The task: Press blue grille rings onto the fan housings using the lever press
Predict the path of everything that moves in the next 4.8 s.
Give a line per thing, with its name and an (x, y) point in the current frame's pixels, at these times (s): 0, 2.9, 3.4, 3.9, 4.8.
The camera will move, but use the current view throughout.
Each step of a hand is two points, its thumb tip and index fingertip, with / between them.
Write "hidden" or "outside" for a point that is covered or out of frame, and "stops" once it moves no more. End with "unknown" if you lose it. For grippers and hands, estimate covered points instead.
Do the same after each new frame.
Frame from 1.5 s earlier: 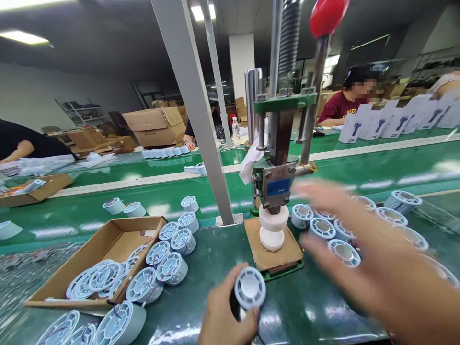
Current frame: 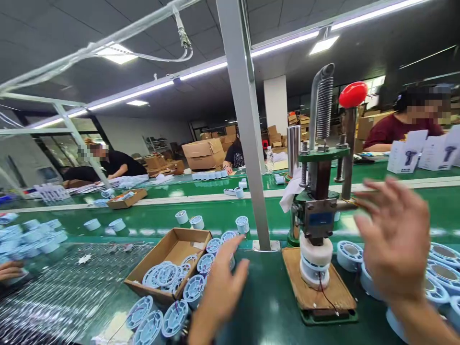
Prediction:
blue fan housing with metal disc: (314, 269) hidden hidden (283, 324) (301, 342)
left hand: (241, 258)/(240, 236) (105, 306)/(107, 291) (166, 260)/(168, 254) (194, 251)/(190, 251) outside

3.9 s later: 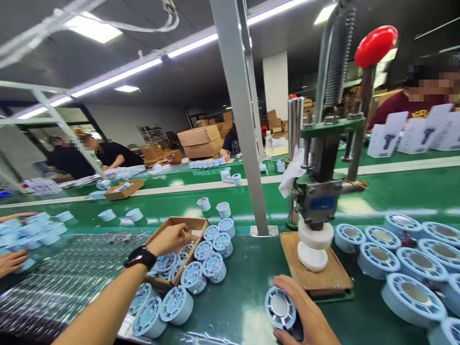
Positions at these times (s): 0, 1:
blue fan housing with metal disc: (281, 309) (299, 325)
left hand: (193, 240)/(190, 240) (250, 340)/(261, 332)
right hand: (285, 325)/(273, 288) outside/(296, 303)

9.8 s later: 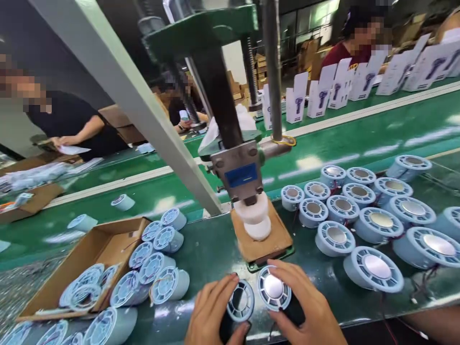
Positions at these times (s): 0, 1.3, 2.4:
blue fan housing with metal disc: (274, 288) (255, 293) (253, 295)
blue grille ring: (239, 300) (255, 289) (253, 291)
left hand: (242, 317)/(237, 279) (252, 311)/(246, 265) (255, 304)/(235, 266)
right hand: (278, 300)/(268, 275) (268, 305)/(255, 266) (263, 305)/(255, 265)

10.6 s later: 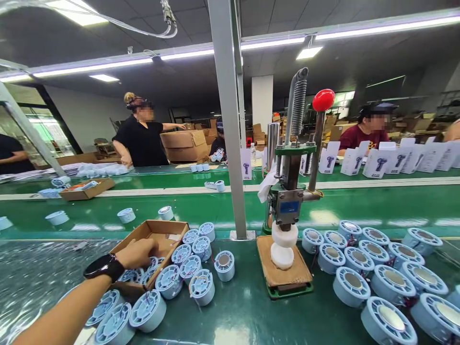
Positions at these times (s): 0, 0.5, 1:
blue fan housing with metal disc: (224, 265) (223, 262) (297, 328)
blue grille ring: hidden (172, 223) (251, 312)
left hand: (166, 245)/(153, 250) (168, 218)/(172, 215) (243, 307)/(250, 296)

